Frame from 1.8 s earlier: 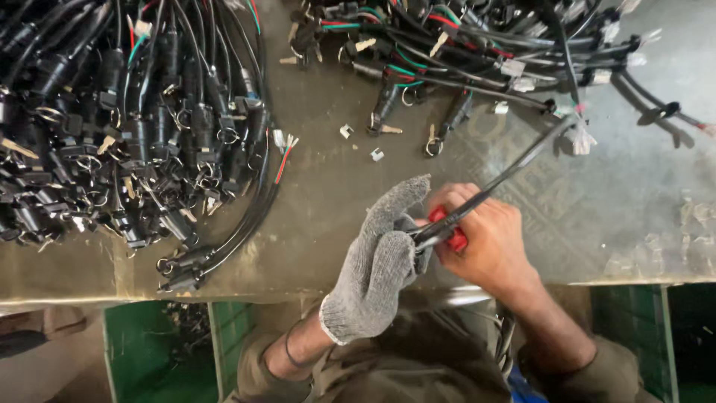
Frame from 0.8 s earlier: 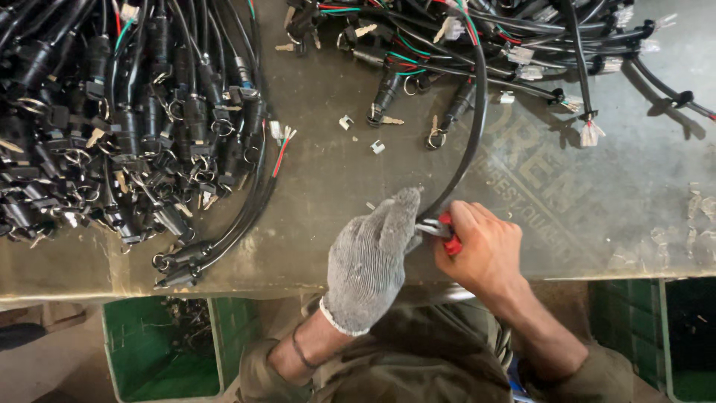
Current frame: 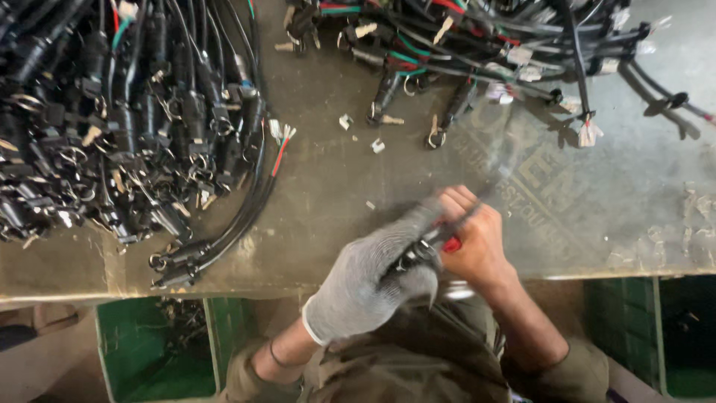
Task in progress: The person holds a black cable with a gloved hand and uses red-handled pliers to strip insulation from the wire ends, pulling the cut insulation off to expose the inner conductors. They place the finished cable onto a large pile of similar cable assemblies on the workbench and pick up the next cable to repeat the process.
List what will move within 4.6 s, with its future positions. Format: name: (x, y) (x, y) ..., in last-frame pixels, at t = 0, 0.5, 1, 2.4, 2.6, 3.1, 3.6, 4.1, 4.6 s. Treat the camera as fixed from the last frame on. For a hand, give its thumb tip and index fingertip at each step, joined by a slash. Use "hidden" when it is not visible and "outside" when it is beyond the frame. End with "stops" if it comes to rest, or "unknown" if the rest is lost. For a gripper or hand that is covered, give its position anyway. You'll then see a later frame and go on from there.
red-handled pliers: (449, 240) (452, 201) (502, 136) stops
black cable with key switch: (470, 213) (482, 126) (252, 32) hidden hidden hidden hidden hidden hidden
black cable with key switch: hidden hidden hidden (428, 147) (421, 174) (588, 231) (406, 134) (344, 205) (360, 176)
left hand: (424, 274)/(425, 210) (424, 213)/(410, 152) (329, 101)/(269, 36) (446, 215)/(432, 146) (390, 158)/(409, 158) (526, 272)/(542, 253) (415, 170)/(428, 142) (434, 208)/(418, 174) (454, 206)/(443, 176)
right hand: (421, 233)/(434, 216) (440, 213)/(455, 193) (458, 39)/(468, 17) (475, 193)/(467, 198) (430, 197)/(426, 184) outside (434, 208)/(450, 144) (470, 208)/(455, 171) (457, 210)/(455, 180)

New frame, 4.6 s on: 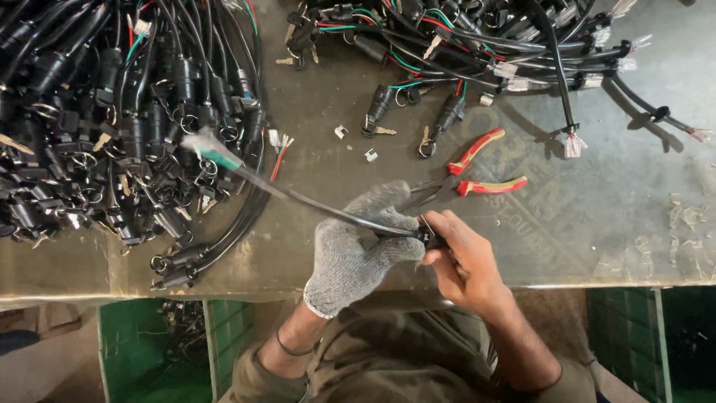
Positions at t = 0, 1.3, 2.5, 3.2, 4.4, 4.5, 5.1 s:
red-handled pliers: (463, 180) (463, 180) (448, 211) (446, 221) stops
black cable with key switch: (330, 213) (322, 220) (475, 161) (442, 139) (457, 149) (461, 149) (471, 181)
left hand: (415, 246)/(406, 216) (420, 261)/(428, 251) (406, 227)/(415, 185) (418, 236)/(401, 187) (402, 233)/(401, 194) (395, 232)/(398, 192) (423, 267)/(423, 207)
right hand: (427, 244)/(423, 216) (435, 261)/(404, 244) (430, 213)/(439, 200) (440, 228)/(452, 214) (436, 234)/(451, 224) (432, 234)/(445, 222) (402, 224)/(428, 210)

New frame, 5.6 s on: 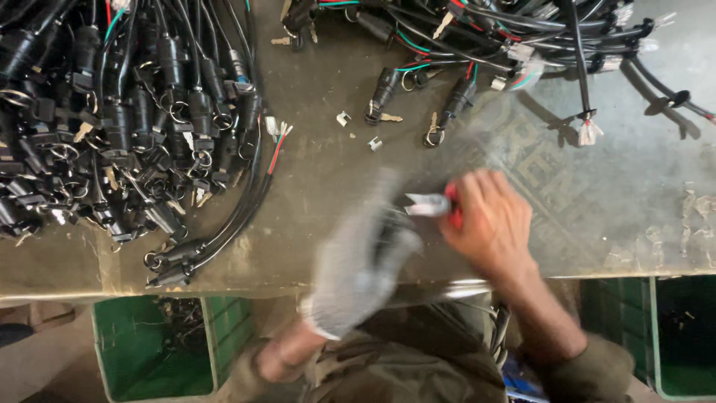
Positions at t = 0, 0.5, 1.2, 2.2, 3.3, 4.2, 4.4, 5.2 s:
red-handled pliers: (447, 206) (494, 147) stops
black cable with key switch: hidden hidden (476, 179) (588, 270) (362, 184) (375, 150) (374, 164) (403, 100)
left hand: (409, 243)/(385, 181) (371, 169)/(339, 112) (436, 226)/(429, 195) (523, 305)/(528, 288) (449, 201)/(434, 172) (462, 205)/(462, 181) (467, 217)/(469, 190) (444, 195)/(450, 168)
right hand: (427, 215)/(457, 192) outside (500, 194)/(468, 195) outside (474, 200)/(463, 178) (462, 197)/(449, 195) (463, 210)/(449, 209) (461, 178)/(464, 162)

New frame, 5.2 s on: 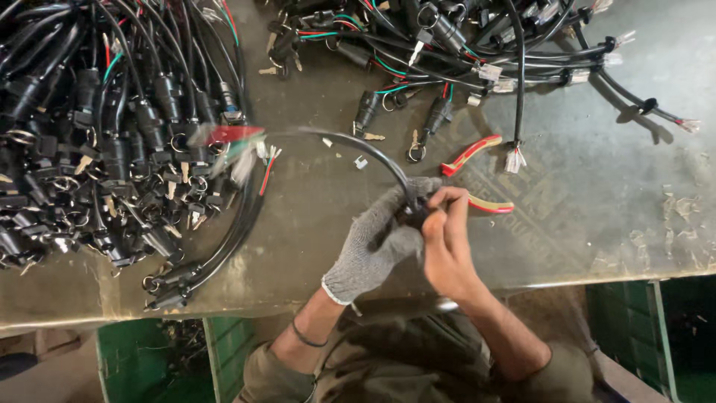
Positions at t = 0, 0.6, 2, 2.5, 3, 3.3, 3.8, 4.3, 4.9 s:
red-handled pliers: (461, 176) (499, 205) (434, 251) (426, 246) (426, 248) (437, 206) (445, 191) stops
black cable with key switch: (364, 146) (443, 162) (445, 173) (484, 173) (452, 187) (277, 200) (139, 69) stops
black cable with key switch: hidden hidden hidden hidden hidden hidden hidden (430, 188) (354, 252)
left hand: (406, 232)/(411, 206) (397, 253)/(412, 233) (407, 267)/(393, 222) (406, 264)/(388, 212) (411, 279)/(393, 219) (312, 240)/(283, 185) (380, 214)/(361, 163) (381, 237)/(389, 222) (407, 225)/(416, 216)
right hand: (422, 216)/(427, 198) (453, 219)/(452, 191) (429, 257)/(440, 240) (425, 246)/(431, 235) (422, 251)/(424, 236) (414, 231)/(443, 176) (400, 67)/(405, 45) (459, 176)/(445, 158) (369, 268)/(354, 243)

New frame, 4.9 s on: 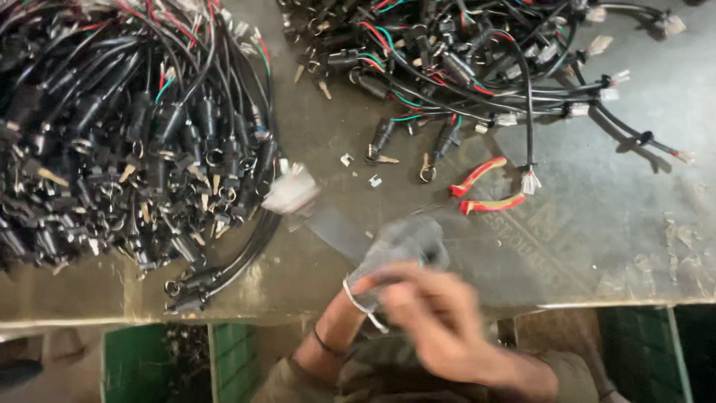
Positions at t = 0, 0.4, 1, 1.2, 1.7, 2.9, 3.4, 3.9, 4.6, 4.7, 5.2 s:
red-handled pliers: (468, 198) (468, 198) (468, 198) (468, 198) (468, 198) (468, 198) (468, 198) (462, 207) (434, 253) (433, 254) (441, 264)
black cable with key switch: (375, 257) (404, 231) (480, 250) (497, 236) (346, 241) (351, 221) (337, 203) (370, 158) (471, 194) (464, 201) (465, 189)
left hand: (425, 237)/(432, 229) (397, 235)/(406, 225) (468, 279)/(457, 257) (431, 278)/(433, 279) (400, 239)/(403, 221) (418, 268)/(424, 232) (409, 265)/(416, 264) (366, 233)/(379, 215) (392, 274)/(403, 232) (405, 294)/(407, 236) (426, 283)/(401, 230)
right hand: (394, 265)/(379, 243) (413, 258)/(425, 261) (637, 212)/(574, 225) (658, 136)/(593, 128) (433, 251)/(430, 225) (424, 255)/(420, 258) (415, 270)/(403, 257) (449, 230)/(462, 183) (419, 246)/(436, 238) (407, 257)/(436, 243) (421, 258)/(435, 244)

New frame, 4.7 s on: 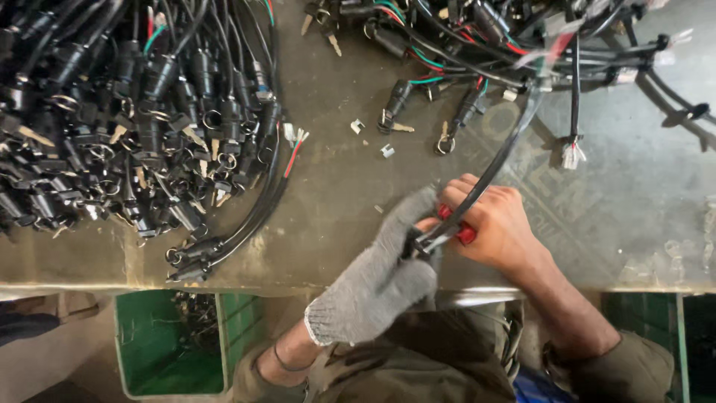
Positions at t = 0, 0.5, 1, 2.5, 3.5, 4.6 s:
red-handled pliers: (453, 225) (461, 236) (464, 236) (466, 249) (485, 180) (485, 180)
black cable with key switch: (494, 168) (496, 154) (509, 157) (512, 178) (236, 50) (236, 50)
black cable with key switch: hidden hidden hidden hidden (499, 198) (388, 219)
left hand: (422, 267)/(426, 205) (443, 256)/(421, 198) (433, 251)/(425, 204) (432, 287)/(443, 231) (418, 225)/(418, 191) (398, 242)/(414, 228)
right hand: (422, 228)/(455, 213) (437, 229)/(454, 215) (456, 236)/(466, 224) (431, 245)/(446, 229) (560, 168)/(558, 169) (420, 251)/(432, 219)

